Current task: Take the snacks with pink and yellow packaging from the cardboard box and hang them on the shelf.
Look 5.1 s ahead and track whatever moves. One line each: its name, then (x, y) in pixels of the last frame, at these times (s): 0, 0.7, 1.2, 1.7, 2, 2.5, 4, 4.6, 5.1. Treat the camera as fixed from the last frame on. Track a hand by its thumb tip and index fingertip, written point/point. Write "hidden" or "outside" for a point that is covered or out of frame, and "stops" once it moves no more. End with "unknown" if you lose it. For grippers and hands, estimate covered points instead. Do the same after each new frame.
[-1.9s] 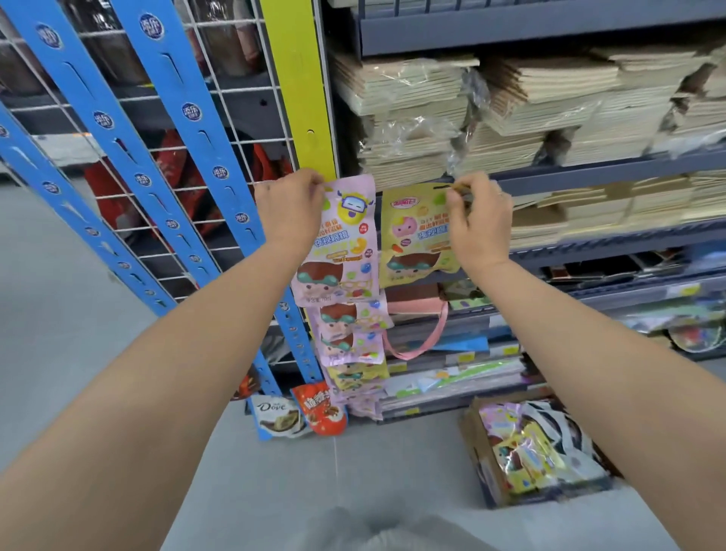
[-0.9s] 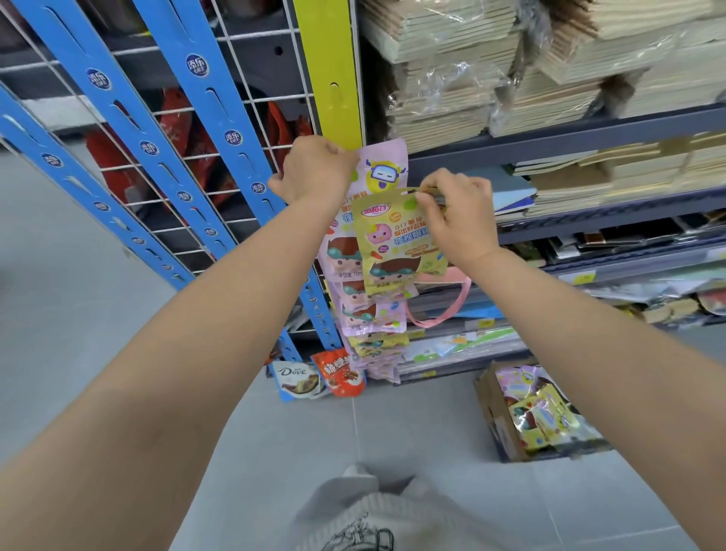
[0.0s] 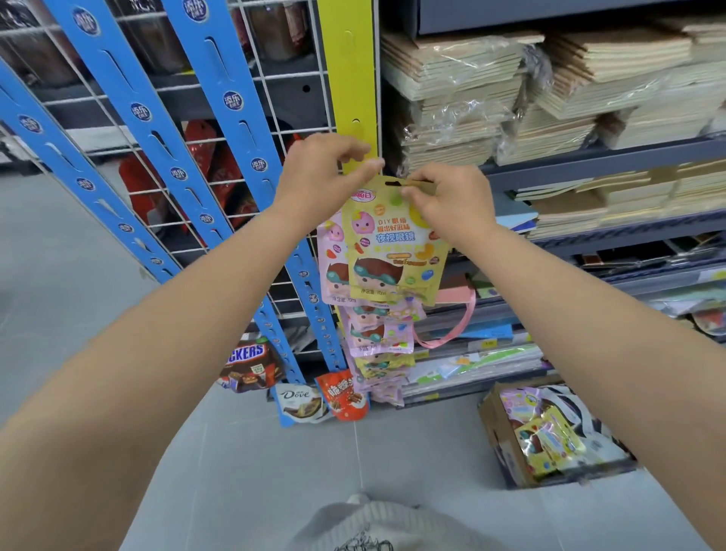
yellow snack pouch: (392, 241) (370, 191) (365, 207) (360, 219) (341, 260) stops
pink snack pouch: hidden hidden hidden hidden hidden hidden (497, 420) (530, 416) (559, 360)
yellow snack pouch: hidden hidden hidden hidden hidden hidden (539, 439) (583, 431) (631, 363)
left hand: (376, 155)/(367, 155) (347, 110)/(349, 109) (338, 114)/(345, 125) (338, 166)/(356, 142) (435, 196)/(440, 198) (631, 308)/(624, 310) (526, 400)/(530, 388) (561, 389)/(565, 387) (630, 319)/(620, 312)
right hand: (403, 182)/(402, 178) (393, 125)/(401, 128) (390, 128)/(401, 143) (398, 160)/(416, 177) (462, 197)/(469, 208) (700, 331)/(697, 349) (563, 433)/(566, 434) (601, 422)/(600, 424) (637, 338)/(645, 329)

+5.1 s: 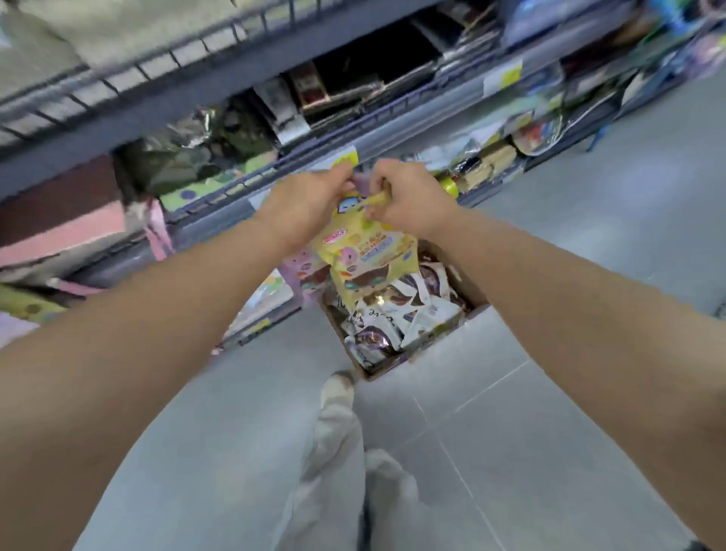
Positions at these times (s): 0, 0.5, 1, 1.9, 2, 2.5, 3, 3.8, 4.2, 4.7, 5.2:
pink snack pouch: (304, 267) outside hidden hidden hidden hidden hidden hidden hidden hidden hidden
yellow snack pouch: (365, 250) outside hidden hidden hidden hidden hidden hidden hidden hidden hidden
right hand: (367, 211)/(374, 194) outside unknown

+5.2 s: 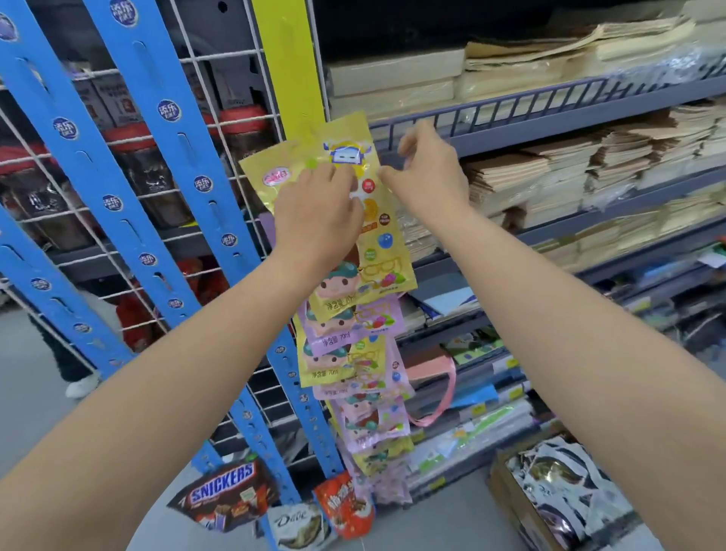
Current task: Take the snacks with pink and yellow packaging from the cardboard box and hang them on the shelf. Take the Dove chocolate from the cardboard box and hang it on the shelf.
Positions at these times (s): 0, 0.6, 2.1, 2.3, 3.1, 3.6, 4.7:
white and purple Dove chocolate bag: hidden hidden (549, 508) (539, 458) (559, 501) (564, 431) outside
white and gold Dove chocolate bag: hidden hidden (558, 473) (580, 462) (590, 511) (606, 442) (382, 513)
left hand: (350, 192)/(345, 182) (604, 341)/(597, 343) (546, 485)/(543, 489) (565, 464)/(566, 465) (544, 472)/(546, 471) (561, 407)/(561, 406) (296, 533)/(303, 547)
right hand: (381, 167)/(398, 155) (646, 363)/(666, 367) (579, 472)/(583, 476) (598, 484)/(597, 491) (572, 486)/(573, 487) (586, 419)/(594, 430) (359, 506)/(372, 508)

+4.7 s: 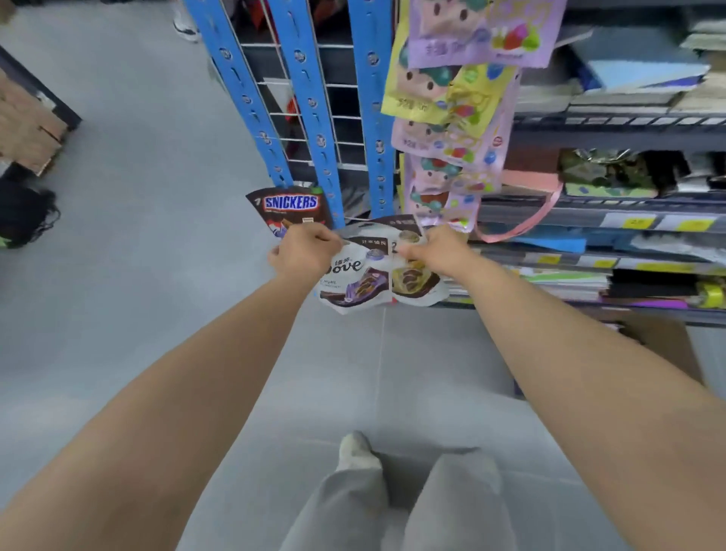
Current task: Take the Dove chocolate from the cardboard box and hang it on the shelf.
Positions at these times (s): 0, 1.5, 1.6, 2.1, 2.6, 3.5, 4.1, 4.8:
white and purple Dove chocolate bag: (355, 273) (345, 258) (347, 255) (347, 252) (348, 254) (340, 259) (335, 262) hidden
white and gold Dove chocolate bag: (413, 264) (372, 282) (371, 281) (371, 274) (370, 275) (347, 265) (349, 247) (346, 252)
left hand: (333, 241)/(336, 251) (331, 240)/(335, 238) (334, 237)/(337, 235) (342, 231)/(344, 233) (342, 230)/(340, 236) (333, 233)/(336, 233) (335, 218)/(336, 214) (336, 220)/(326, 219)
right hand: (395, 248)/(406, 257) (380, 275)/(380, 275) (379, 273)/(379, 275) (377, 264)/(379, 269) (374, 265)/(375, 270) (349, 252)/(349, 256) (354, 236)/(353, 246) (352, 239)/(353, 254)

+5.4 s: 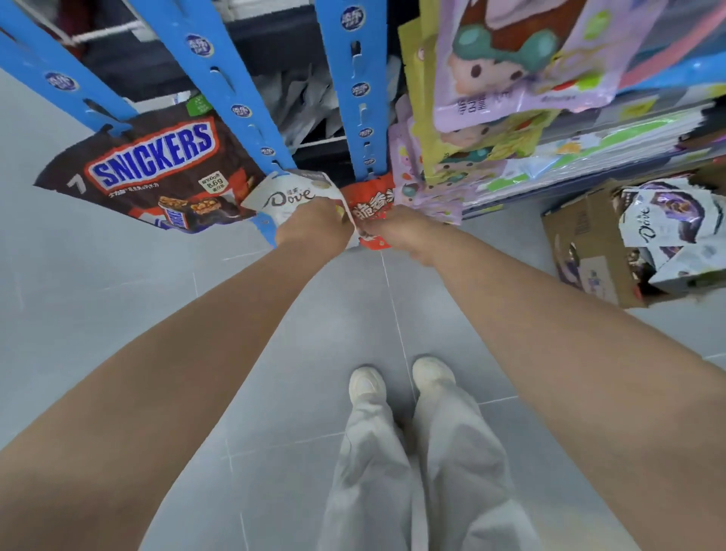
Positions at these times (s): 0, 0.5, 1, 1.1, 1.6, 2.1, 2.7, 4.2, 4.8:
white and purple Dove chocolate bag: (664, 214) (664, 214) (664, 214) (664, 214) (664, 214) (644, 215) (628, 225) outside (446, 446)
white and gold Dove chocolate bag: (692, 261) (692, 261) (692, 261) (692, 261) (692, 261) (716, 249) (723, 236) outside outside
left hand: (343, 218)/(330, 215) outside/(706, 218) outside outside/(716, 200) (648, 226)/(628, 226) (632, 222)/(592, 212) (608, 215)/(593, 202) outside (412, 354)/(422, 338)
right hand: (361, 224)/(364, 223) outside outside outside outside outside outside outside outside/(717, 298)

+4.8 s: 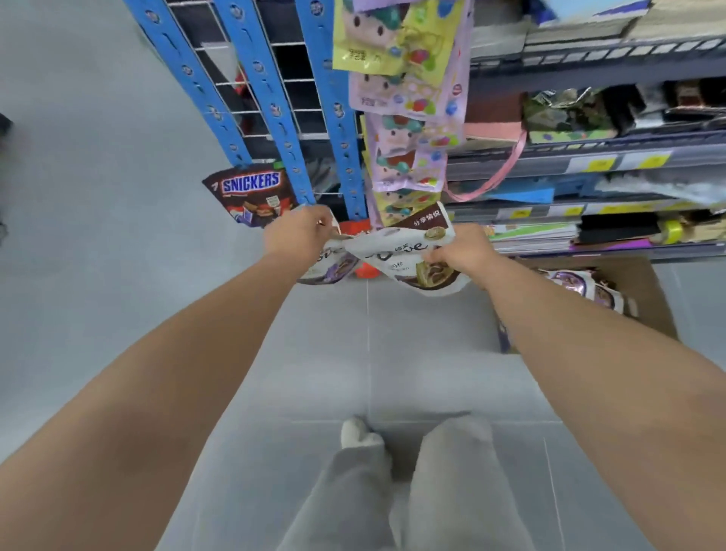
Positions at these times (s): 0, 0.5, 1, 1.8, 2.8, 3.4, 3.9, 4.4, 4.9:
white and purple Dove chocolate bag: (329, 261) (290, 207) (304, 192) (312, 185) (289, 201) (289, 201) (289, 201) (289, 201) hidden
white and gold Dove chocolate bag: (411, 252) (343, 203) (318, 201) (316, 198) (300, 195) (286, 164) (287, 158) (290, 158) (287, 180)
left hand: (320, 218)/(327, 224) (277, 190)/(277, 194) (289, 181)/(291, 183) (299, 170)/(299, 174) (299, 185)/(302, 186) (281, 153)/(284, 150) (290, 150)/(290, 153) (288, 150)/(290, 156) (274, 172)/(278, 164)
right hand: (422, 257)/(426, 242) (367, 223)/(376, 219) (347, 227)/(353, 224) (342, 223)/(346, 217) (325, 206)/(327, 208) (317, 176)/(317, 188) (320, 167)/(325, 185) (321, 166)/(320, 180) (314, 183)/(321, 204)

